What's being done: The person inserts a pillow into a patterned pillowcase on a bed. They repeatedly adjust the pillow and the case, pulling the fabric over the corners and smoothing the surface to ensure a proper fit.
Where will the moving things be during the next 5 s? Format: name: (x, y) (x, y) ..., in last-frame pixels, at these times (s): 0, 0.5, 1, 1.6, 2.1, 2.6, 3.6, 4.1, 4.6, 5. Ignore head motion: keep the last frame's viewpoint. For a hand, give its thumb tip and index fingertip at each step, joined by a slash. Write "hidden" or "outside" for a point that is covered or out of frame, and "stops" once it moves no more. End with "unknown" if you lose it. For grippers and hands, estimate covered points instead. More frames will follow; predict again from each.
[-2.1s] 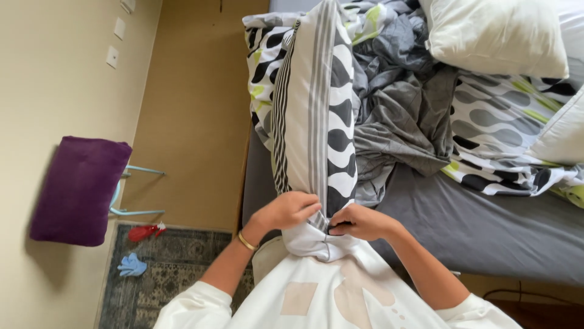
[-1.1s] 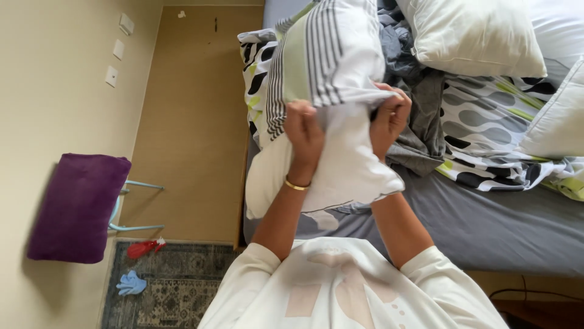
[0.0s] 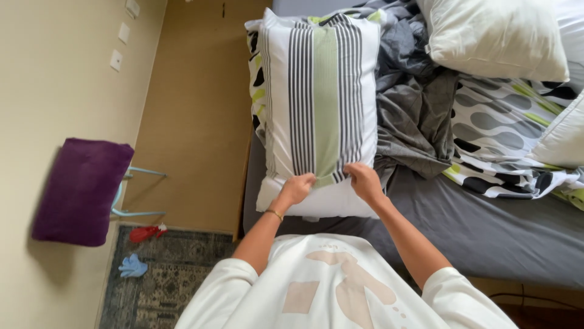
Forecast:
patterned pillowcase: (321, 101) (326, 108) (320, 106) (318, 108) (318, 110) (313, 87) (316, 95) (329, 108) (325, 116) (317, 117)
white pillow: (324, 201) (326, 207) (321, 212) (321, 211) (320, 208) (321, 190) (320, 208) (326, 231) (326, 240) (322, 244)
left hand: (311, 182)/(314, 184) (308, 192)/(312, 195) (309, 195)/(307, 201) (304, 192)/(303, 199) (268, 169)/(264, 176) (317, 137)/(313, 144) (320, 162)/(322, 163) (325, 199)/(325, 207) (323, 223)/(317, 232) (320, 227)/(321, 231)
right hand: (353, 173)/(343, 170) (351, 178)/(342, 173) (345, 182)/(342, 186) (341, 195)/(341, 195) (342, 165)/(368, 155) (349, 157)/(347, 152) (335, 176)/(333, 172) (354, 187)/(346, 186) (347, 204)/(341, 208) (343, 211)/(337, 215)

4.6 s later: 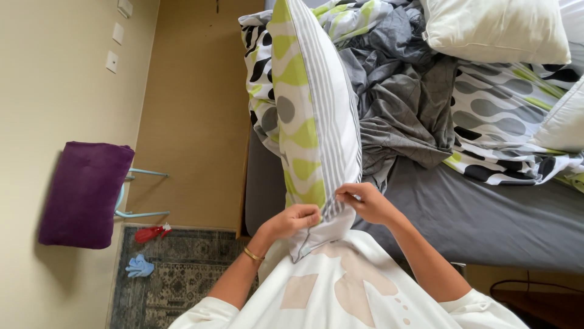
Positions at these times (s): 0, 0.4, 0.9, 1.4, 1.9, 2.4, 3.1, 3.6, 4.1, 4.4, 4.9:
patterned pillowcase: (317, 110) (309, 110) (306, 112) (299, 98) (323, 83) (310, 88) (308, 101) (305, 105) (295, 83) (274, 97) (271, 92)
white pillow: (323, 234) (319, 238) (315, 239) (312, 214) (327, 180) (309, 184) (315, 203) (314, 203) (312, 185) (324, 188) (312, 191)
left hand: (319, 216)/(314, 226) (317, 221)/(318, 225) (315, 218)/(303, 217) (301, 137)/(297, 154) (272, 123)/(268, 127) (295, 172)/(293, 157) (301, 186)/(301, 191) (297, 192)/(294, 195) (294, 158)/(297, 163) (268, 156)/(264, 147) (294, 171)/(292, 170)
right hand: (343, 196)/(337, 201) (339, 204)/(333, 208) (333, 211)/(330, 216) (332, 177)/(328, 185) (270, 152)/(272, 161) (325, 162)/(322, 154) (337, 181)/(335, 182) (340, 193)/(339, 185) (337, 139)/(332, 140) (269, 186)/(269, 185) (324, 160)/(316, 140)

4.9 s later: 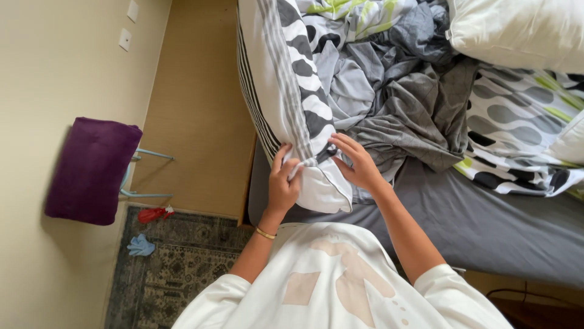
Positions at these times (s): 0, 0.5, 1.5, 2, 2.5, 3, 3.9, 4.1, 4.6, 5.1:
patterned pillowcase: (287, 84) (276, 94) (291, 109) (295, 109) (310, 117) (319, 105) (348, 79) (351, 83) (339, 93) (337, 97)
white pillow: (321, 187) (309, 212) (315, 234) (320, 235) (333, 241) (327, 229) (333, 175) (332, 179) (333, 196) (333, 198)
left hand: (304, 165)/(302, 165) (296, 159)/(298, 163) (308, 191)/(310, 200) (307, 205)/(309, 213) (320, 229)/(315, 239) (312, 190)/(316, 205) (302, 168)/(298, 151) (302, 162)/(305, 155) (308, 184)/(308, 186) (299, 188)/(296, 190)
right hand: (335, 157)/(329, 136) (322, 190)/(325, 193) (332, 216)/(336, 220) (339, 206)/(338, 211) (341, 194)/(340, 198) (356, 118)/(356, 146) (341, 157)/(342, 141) (344, 159)/(344, 157) (349, 179)/(348, 181) (346, 184)/(353, 181)

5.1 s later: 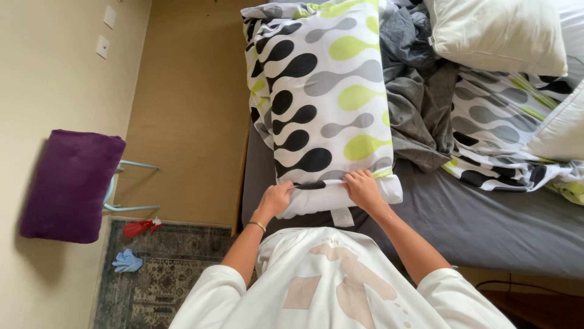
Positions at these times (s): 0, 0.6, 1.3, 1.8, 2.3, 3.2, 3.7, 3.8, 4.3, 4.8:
patterned pillowcase: (328, 99) (327, 101) (317, 97) (330, 63) (294, 87) (312, 94) (304, 100) (301, 103) (308, 112) (312, 117)
white pillow: (327, 198) (333, 197) (331, 196) (324, 172) (309, 196) (328, 201) (314, 219) (314, 224) (322, 231) (329, 237)
left hand: (293, 190)/(290, 192) (292, 198)/(289, 196) (321, 175)/(325, 172) (301, 135)/(299, 123) (297, 167)/(295, 166) (319, 166)/(318, 166) (302, 170)/(302, 169) (299, 171)/(300, 173) (309, 197)/(314, 199) (322, 217)/(323, 225)
right hand: (339, 184)/(346, 181) (371, 172)/(373, 169) (347, 176)/(364, 164) (349, 127)/(345, 143) (314, 161)/(312, 169) (335, 178)/(337, 172) (337, 195)/(330, 192) (333, 196)/(325, 193) (345, 198)/(338, 201) (353, 200)/(347, 207)

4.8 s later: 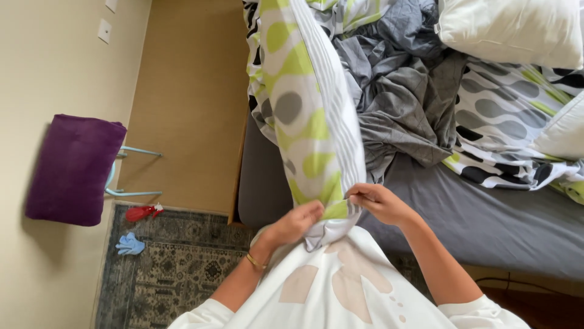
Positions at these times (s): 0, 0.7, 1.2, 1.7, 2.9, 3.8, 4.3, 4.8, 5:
patterned pillowcase: (313, 111) (310, 115) (338, 90) (317, 81) (318, 93) (310, 101) (307, 103) (308, 97) (307, 97)
white pillow: (328, 233) (335, 240) (333, 218) (309, 173) (322, 192) (317, 205) (331, 194) (318, 196) (317, 194)
left hand: (321, 213)/(323, 221) (334, 224)/(332, 231) (311, 185)/(315, 184) (271, 171)/(264, 167) (298, 188)/(297, 193) (296, 202)/(293, 205) (300, 198)/(299, 198) (307, 167)/(293, 150) (308, 160)/(292, 143)
right hand: (354, 196)/(347, 204) (327, 154)/(356, 170) (359, 99)/(360, 126) (327, 167)/(327, 154) (335, 169)/(331, 171) (330, 191)/(331, 193) (364, 173)/(361, 172) (341, 159)/(362, 146) (337, 154)/(345, 148)

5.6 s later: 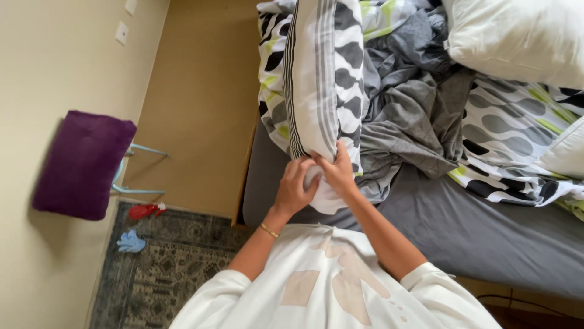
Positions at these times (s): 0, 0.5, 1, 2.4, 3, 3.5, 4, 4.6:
patterned pillowcase: (324, 82) (314, 83) (329, 96) (329, 122) (326, 101) (298, 104) (307, 106) (306, 107)
white pillow: (327, 194) (323, 192) (329, 211) (318, 243) (327, 226) (347, 208) (326, 198) (318, 211)
left hand: (322, 176)/(316, 160) (303, 150)/(306, 166) (330, 184)/(316, 175) (314, 208)/(296, 220) (307, 184)/(301, 207) (361, 183)/(344, 189) (311, 188)/(305, 188) (300, 191)/(301, 202)
right hand: (310, 153)/(322, 146) (340, 180)/(329, 163) (357, 189)/(349, 184) (337, 241)/(337, 244) (320, 131)/(329, 151) (369, 143)/(371, 151) (340, 181)/(339, 179) (333, 198)/(334, 204)

